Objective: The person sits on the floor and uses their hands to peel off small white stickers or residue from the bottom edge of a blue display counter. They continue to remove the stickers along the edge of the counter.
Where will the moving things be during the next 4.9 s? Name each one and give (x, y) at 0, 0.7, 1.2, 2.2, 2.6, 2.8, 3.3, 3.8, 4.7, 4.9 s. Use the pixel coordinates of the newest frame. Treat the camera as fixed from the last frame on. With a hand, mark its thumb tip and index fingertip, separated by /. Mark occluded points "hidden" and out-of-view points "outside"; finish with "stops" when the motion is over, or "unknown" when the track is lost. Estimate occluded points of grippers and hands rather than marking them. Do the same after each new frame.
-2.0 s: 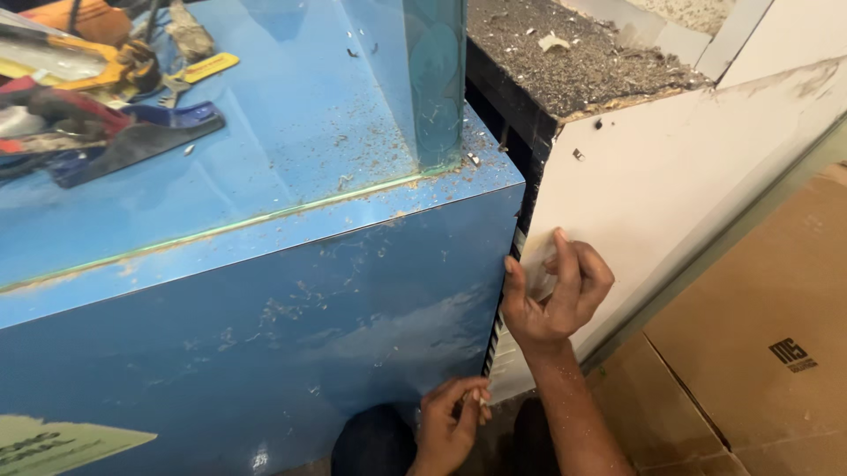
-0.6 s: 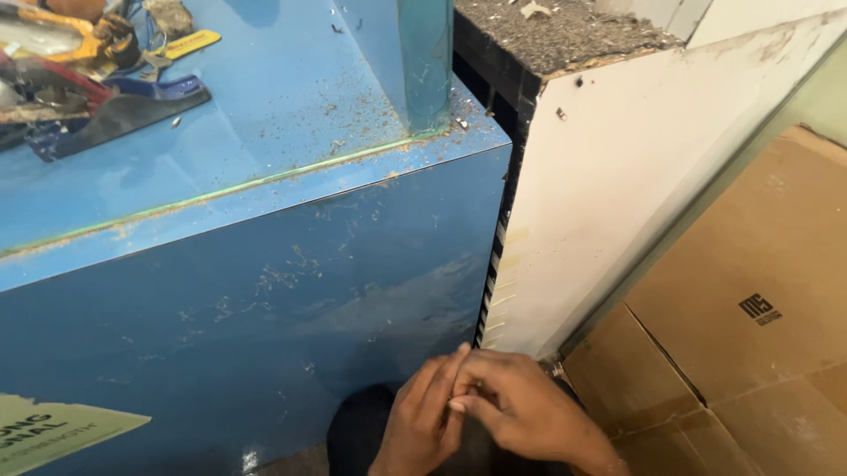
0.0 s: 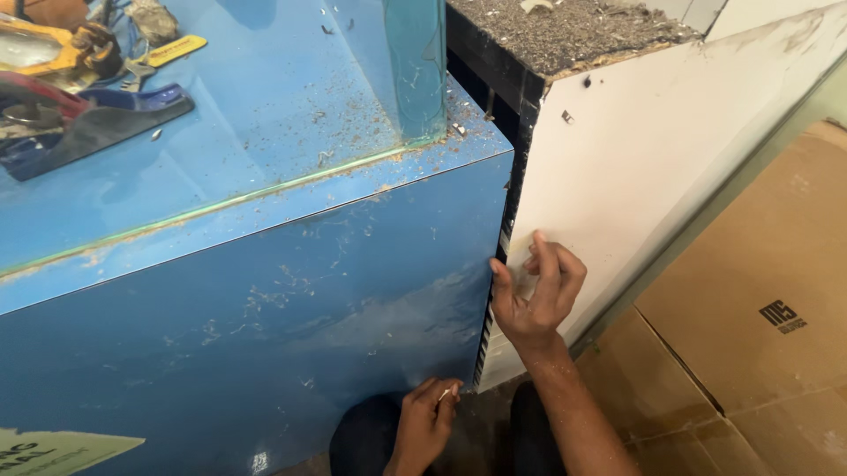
crumpled wad of masking tape: (446, 393) (443, 392) (447, 391) (454, 384) (419, 377) (409, 373) (427, 381) (431, 383) (426, 378) (417, 373)
masking tape strip: hidden hidden (508, 268) (508, 271) (497, 280) (495, 278) (511, 276) (489, 282) hidden hidden
left hand: (454, 390)/(459, 386) (455, 386)/(462, 377) (441, 393)/(450, 343) (455, 387)/(460, 376) (427, 374)/(433, 361) (419, 373)/(422, 357) (434, 381)/(440, 367) (437, 382)/(443, 371) (434, 376)/(439, 365) (422, 373)/(426, 355)
right hand: (491, 262)/(536, 235) (529, 233)/(532, 239) (461, 372)/(462, 370) (523, 265)/(527, 266) (491, 293)/(494, 299) (489, 290)/(497, 296) (499, 283)/(541, 269) (486, 281)/(492, 289) (493, 284)/(489, 283) (495, 285)/(496, 298)

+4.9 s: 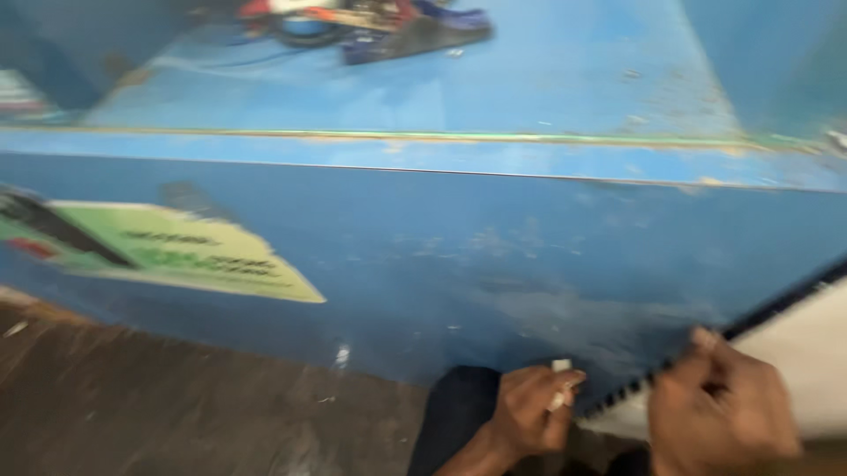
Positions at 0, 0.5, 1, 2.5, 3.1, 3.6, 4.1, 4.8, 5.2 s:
crumpled wad of masking tape: (561, 387) (597, 391) (589, 392) (571, 409) (580, 426) (585, 429) (581, 427) (573, 401) (560, 399)
masking tape strip: hidden (712, 343) (568, 430) hidden hidden hidden hidden hidden hidden
left hand: (567, 390)/(579, 376) (604, 393)/(619, 385) (567, 402)/(604, 389) (580, 416)/(583, 419) (587, 433)/(585, 435) (591, 437)/(588, 432) (585, 431)/(583, 428) (552, 398)/(582, 392) (561, 384)/(568, 401)
right hand: (709, 350)/(701, 363) (714, 343)/(710, 364) (592, 445)/(594, 422) outside/(689, 467) (679, 362)/(717, 369) (674, 361)/(749, 370) (701, 374)/(730, 377) (569, 430)/(573, 427) (656, 424)/(704, 420)

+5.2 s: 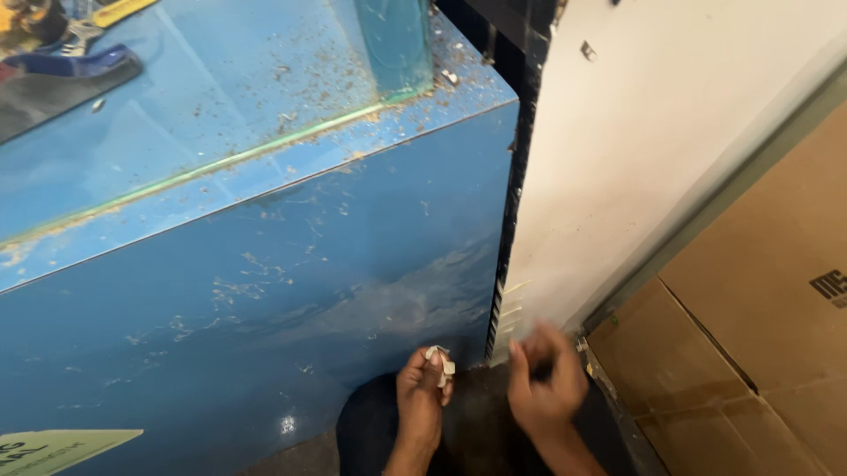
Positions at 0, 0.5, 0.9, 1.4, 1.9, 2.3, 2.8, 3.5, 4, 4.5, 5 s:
crumpled wad of masking tape: (442, 364) (458, 373) (457, 371) (442, 359) (443, 368) (452, 371) (451, 373) (451, 363) (439, 360) (431, 360) (431, 363)
masking tape strip: hidden hidden hidden hidden hidden hidden hidden (505, 316) (493, 311) (495, 313) (422, 395)
left hand: (437, 351)/(449, 361) (457, 359)/(466, 373) (456, 359)/(466, 375) (418, 357)/(447, 356) (443, 355)/(454, 368) (452, 359)/(461, 371) (451, 359)/(461, 371) (444, 357)/(459, 356) (437, 356)/(449, 353) (424, 353)/(439, 349) (412, 358)/(436, 351)
right hand: (508, 341)/(534, 318) (499, 295)/(528, 278) (520, 290)/(529, 284) (452, 384)/(449, 377) (487, 317)/(529, 294) (498, 306)/(514, 299) (514, 304)/(517, 306) (494, 308)/(506, 307) (498, 331)/(499, 318) (498, 321)/(496, 317) (440, 409)/(430, 396)

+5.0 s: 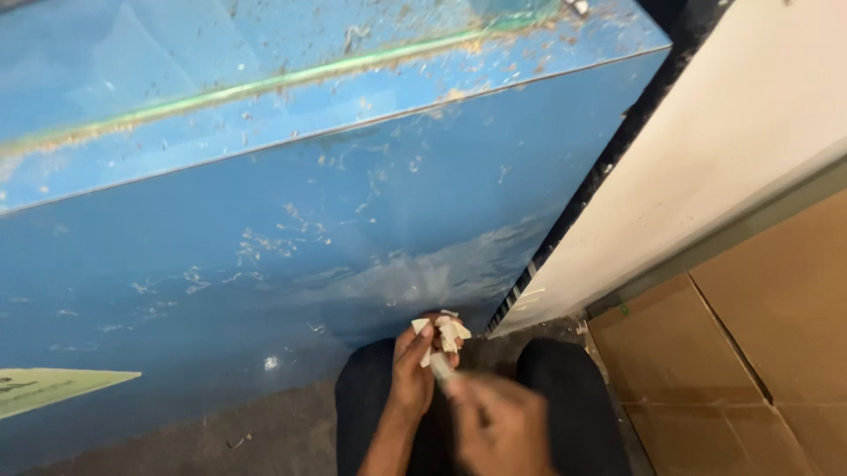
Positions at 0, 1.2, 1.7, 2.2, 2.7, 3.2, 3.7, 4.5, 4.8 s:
crumpled wad of masking tape: (446, 332) (480, 351) (501, 365) (466, 340) (469, 339) stops
masking tape strip: (441, 368) (490, 360) hidden hidden hidden hidden hidden hidden hidden
left hand: (427, 324)/(452, 320) (482, 350)/(485, 349) (485, 365)/(501, 349) (462, 344)/(466, 333) (468, 346)/(471, 333) (467, 345)/(471, 336) (473, 344)/(474, 338) stops
right hand: (459, 384)/(450, 369) (525, 371)/(493, 362) (513, 385)/(489, 356) (526, 296)/(550, 280) (526, 281)/(529, 278) (530, 270)/(541, 271) (532, 271)/(549, 270) (531, 267)/(539, 277) (529, 270)/(539, 277)

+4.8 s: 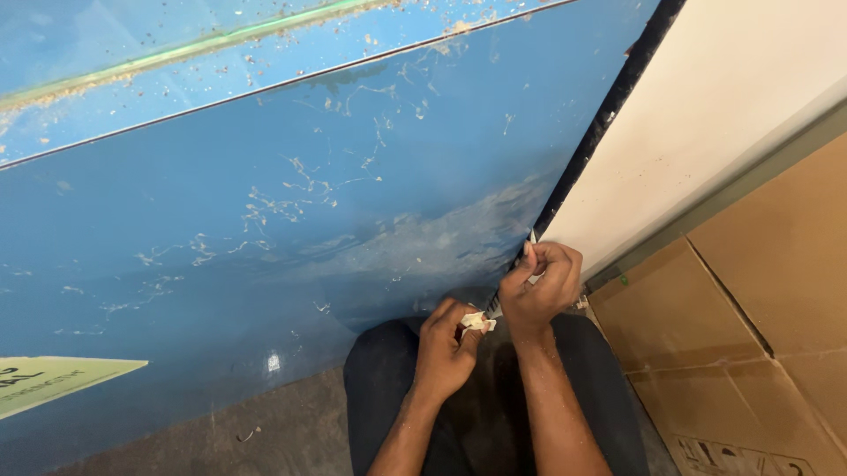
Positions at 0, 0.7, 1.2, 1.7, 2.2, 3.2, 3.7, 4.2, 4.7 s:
crumpled wad of masking tape: (478, 321) (476, 322) (477, 322) (477, 323) (476, 321) (474, 316) (506, 323) (488, 321) (483, 321)
left hand: (481, 325)/(479, 316) (482, 324)/(478, 316) (482, 325)/(479, 318) (482, 326)/(479, 316) (477, 326)/(478, 316) (481, 319)/(481, 311) (503, 321)/(508, 312) (490, 319)/(489, 315) (484, 319)/(485, 312)
right hand: (530, 243)/(540, 250) (534, 241)/(541, 246) (536, 239)/(544, 247) (525, 246)/(544, 251) (526, 242)/(529, 250) (551, 286)/(546, 285) (534, 304)/(559, 284) (522, 267)/(542, 260) (542, 261)/(545, 262)

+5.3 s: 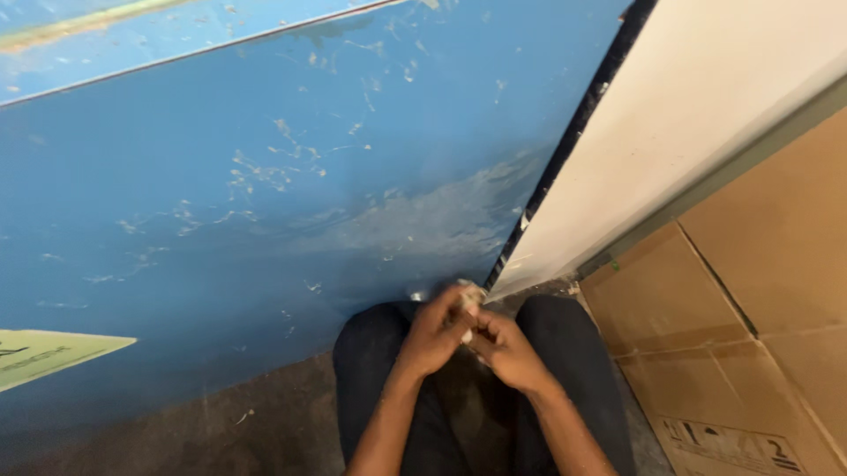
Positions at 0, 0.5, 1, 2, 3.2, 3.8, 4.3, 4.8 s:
crumpled wad of masking tape: (470, 299) (448, 302) (452, 304) (454, 316) (455, 320) hidden hidden (433, 311)
left hand: (475, 311)/(476, 291) (451, 297)/(451, 303) (457, 300)/(455, 305) (466, 320)/(462, 307) (400, 323)/(395, 316) unknown
right hand: (468, 334)/(464, 332) (498, 266)/(544, 253) (506, 264)/(517, 267) (467, 326)/(465, 325) (421, 257)/(430, 253) (77, 316)/(87, 308) (283, 363)/(280, 361) (508, 301)/(517, 295)

